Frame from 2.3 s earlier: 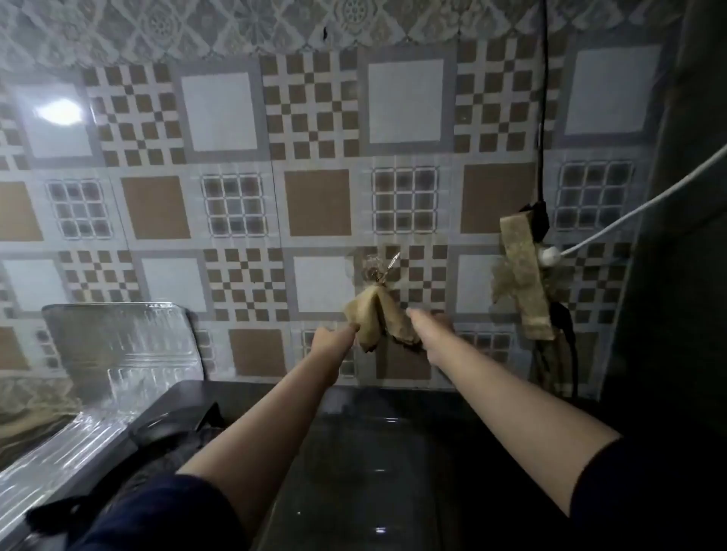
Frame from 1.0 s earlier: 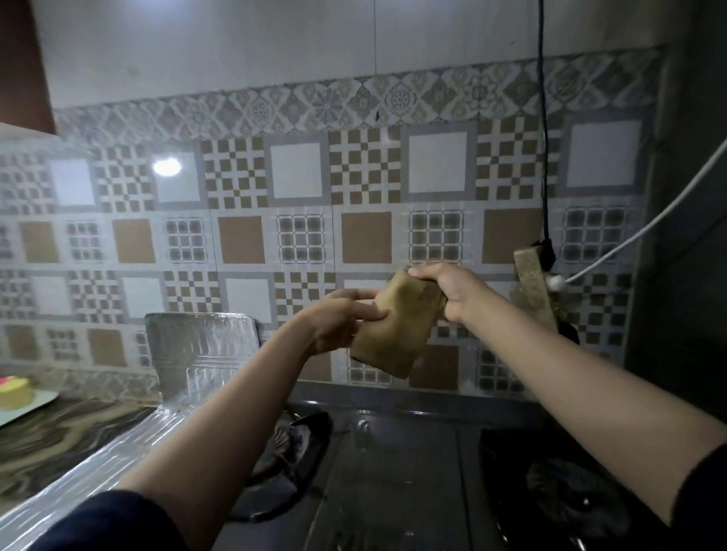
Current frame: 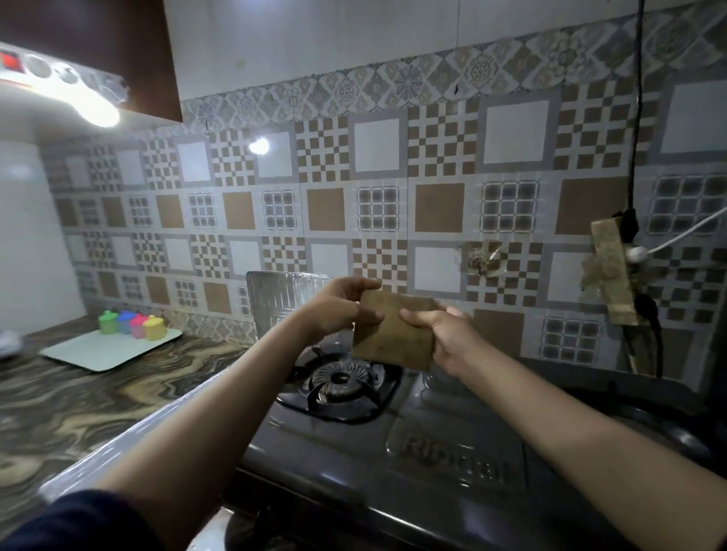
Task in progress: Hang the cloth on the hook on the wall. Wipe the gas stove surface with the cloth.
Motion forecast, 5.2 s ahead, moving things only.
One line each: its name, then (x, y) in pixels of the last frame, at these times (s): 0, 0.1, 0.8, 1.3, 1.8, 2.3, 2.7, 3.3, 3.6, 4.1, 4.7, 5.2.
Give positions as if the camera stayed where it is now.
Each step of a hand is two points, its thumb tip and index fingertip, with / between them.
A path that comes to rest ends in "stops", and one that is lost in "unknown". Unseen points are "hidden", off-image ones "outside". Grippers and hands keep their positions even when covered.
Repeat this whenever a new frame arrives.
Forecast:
brown cloth: (393, 331) (384, 337) (332, 340) (288, 321) (274, 346) (222, 409) (233, 422) (261, 446) (297, 462) (376, 485) (417, 405) (405, 365)
left hand: (377, 319)/(379, 289) (370, 331)/(365, 301) (312, 324)/(301, 335) (275, 313)/(265, 336) (257, 408)/(226, 402) (249, 452)/(225, 404) (248, 454)/(212, 411) (248, 455)/(212, 410) (246, 453)/(209, 411) (259, 452)/(237, 402) (349, 449)/(306, 411) (351, 447)/(309, 409)
right hand: (394, 312)/(407, 305) (385, 316)/(419, 303) (333, 305)/(325, 320) (292, 294)/(279, 308) (282, 348)/(278, 341) (249, 417)/(218, 402) (265, 434)/(238, 408) (299, 450)/(254, 424) (342, 456)/(281, 435) (423, 468)/(349, 475) (438, 404)/(405, 407) (423, 378)/(410, 360)

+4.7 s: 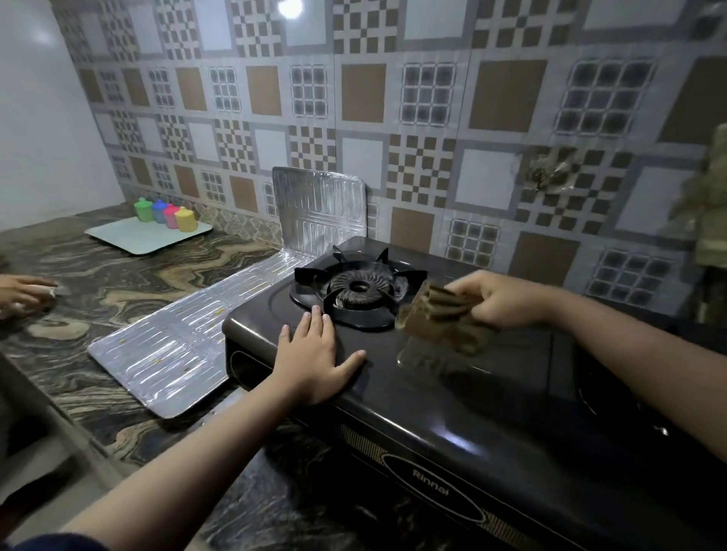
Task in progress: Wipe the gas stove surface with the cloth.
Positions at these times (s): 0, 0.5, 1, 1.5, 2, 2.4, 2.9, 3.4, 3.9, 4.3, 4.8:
brown cloth: (443, 319) (435, 279) (428, 300) (404, 333) (396, 377) (427, 409) (482, 382) (478, 274) (456, 309) (437, 349) (442, 403)
left hand: (364, 351)/(325, 310) (366, 350)/(328, 308) (366, 349)/(326, 310) (364, 348)/(324, 311) (363, 350)/(323, 314) (362, 350)/(324, 312) (371, 361)/(365, 322) (405, 404)/(417, 326) (409, 406)/(414, 324) (415, 405)/(412, 325) (410, 410)/(410, 327)
right hand: (466, 322)/(428, 320) (453, 295)/(442, 275) (450, 313)/(432, 282) (429, 361)/(407, 311) (438, 411)/(393, 354) (483, 451)/(415, 386) (513, 380)/(491, 394) (497, 295)/(484, 260) (474, 330)/(455, 297) (456, 378)/(434, 329) (490, 435)/(432, 381)

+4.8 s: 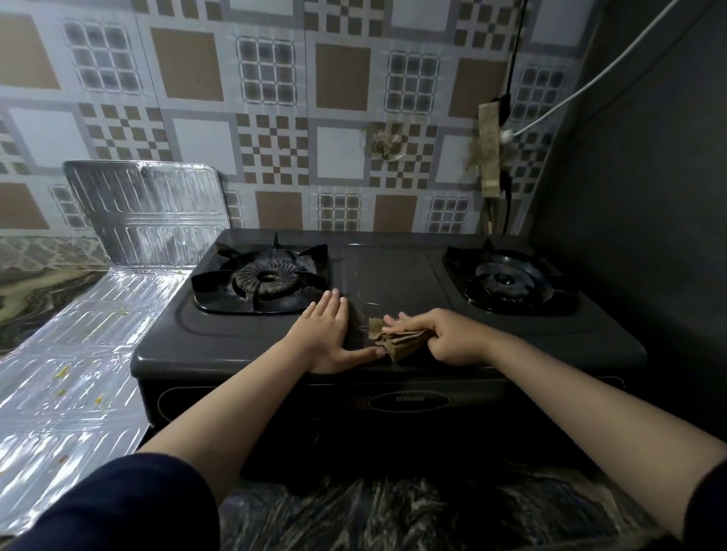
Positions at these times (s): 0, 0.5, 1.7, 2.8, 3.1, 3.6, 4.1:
brown cloth: (399, 339) (428, 270) (400, 285) (462, 334) (589, 280) (566, 314) (520, 320)
left hand: (382, 354)/(343, 294) (396, 352)/(365, 280) (385, 296)/(371, 272) (388, 302)/(370, 275) stops
right hand: (440, 343)/(384, 327) (446, 264)/(418, 270) (432, 302)/(391, 273) (490, 338)/(446, 331) (603, 301)/(588, 278) (567, 324)/(572, 304) (520, 331)/(532, 309)

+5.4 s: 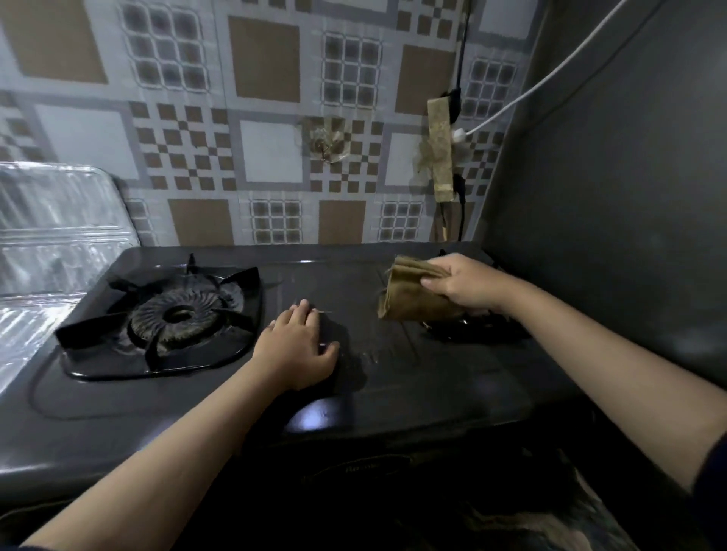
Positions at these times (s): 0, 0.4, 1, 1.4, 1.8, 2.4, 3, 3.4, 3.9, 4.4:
brown cloth: (415, 291) (353, 222) (349, 260) (353, 271) (359, 293) (415, 360) (398, 232) (372, 255) (397, 256) (429, 250)
left hand: (338, 340)/(315, 308) (350, 304)/(320, 275) (351, 303)/(320, 276) (351, 304)/(319, 276) (346, 303)/(318, 277) (348, 304)/(320, 278) (350, 305)/(323, 275) (354, 304)/(319, 276) stops
right hand: (417, 280)/(411, 291) (370, 235)/(354, 214) (369, 277)/(358, 261) (373, 286)/(359, 272) (382, 312)/(370, 299) (460, 355)/(396, 345) (422, 230)/(383, 232) (400, 242)/(358, 258) (422, 243)/(383, 253) (444, 243)/(437, 256)

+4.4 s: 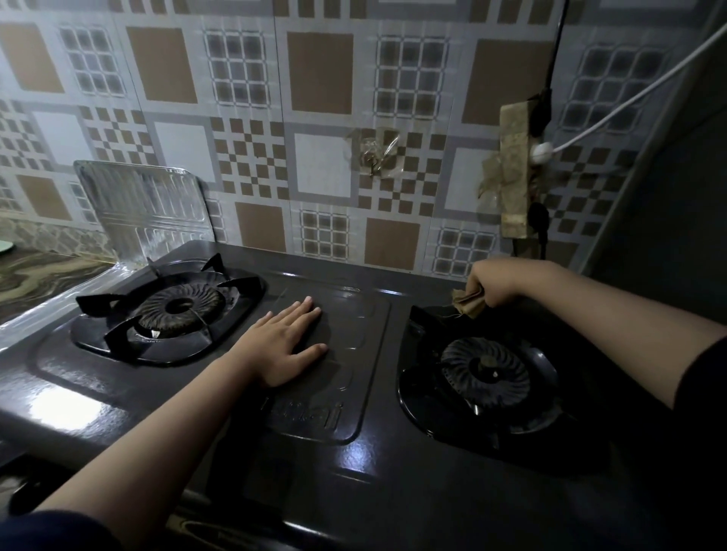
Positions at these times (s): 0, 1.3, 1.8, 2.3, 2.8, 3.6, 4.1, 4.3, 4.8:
brown cloth: (469, 301) (490, 291) (531, 304) (550, 312) (498, 276) (272, 274) (319, 287) (338, 291) (374, 297)
left hand: (324, 347)/(320, 303) (323, 346)/(321, 303) (321, 346)/(319, 302) (324, 346)/(322, 302) (328, 348)/(326, 300) (326, 343)/(280, 292) stops
right hand: (492, 295)/(479, 312) (513, 296)/(483, 296) (555, 312)/(528, 318) (565, 322)/(556, 328) (501, 272)/(501, 273) (303, 271)/(261, 264) (353, 281)/(308, 279) (374, 286)/(327, 285) (403, 284)/(364, 293)

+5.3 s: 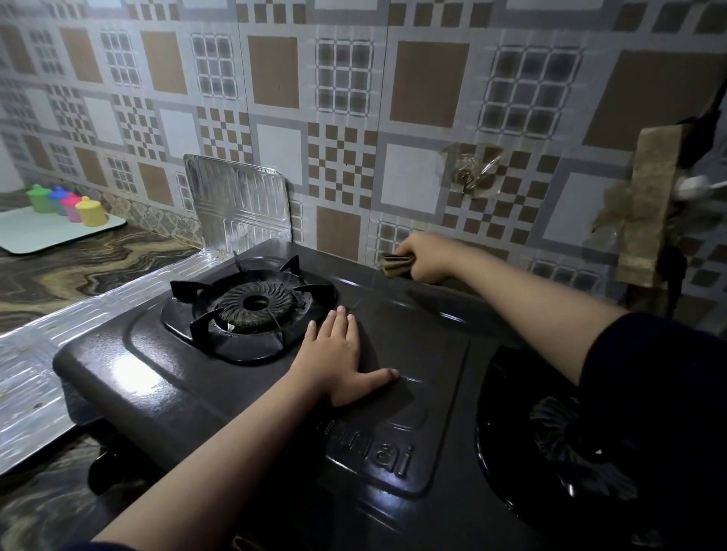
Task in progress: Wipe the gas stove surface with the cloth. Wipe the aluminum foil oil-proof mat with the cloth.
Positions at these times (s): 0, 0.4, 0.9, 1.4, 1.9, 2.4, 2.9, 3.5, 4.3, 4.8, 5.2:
brown cloth: (398, 265) (350, 282) (367, 287) (231, 241) (218, 269) (233, 256) (258, 251) (304, 258) (328, 268) (303, 255) (138, 257)
left hand: (394, 371)/(351, 308) (397, 368)/(351, 304) (357, 349)/(338, 321) (204, 335)/(157, 287) (206, 340)/(157, 288) (204, 339)/(159, 289) (201, 336)/(157, 288) (202, 338)/(160, 291) (206, 338)/(160, 291) (211, 340)/(163, 289) (123, 318)/(122, 301)
right hand: (416, 271)/(397, 272) (372, 277)/(340, 264) (386, 279)/(381, 289) (254, 231)/(223, 234) (228, 254)/(211, 263) (251, 246)/(229, 254) (271, 249)/(270, 256) (307, 255)/(306, 262) (343, 273)/(334, 280) (303, 258)/(312, 257) (144, 237)/(130, 255)

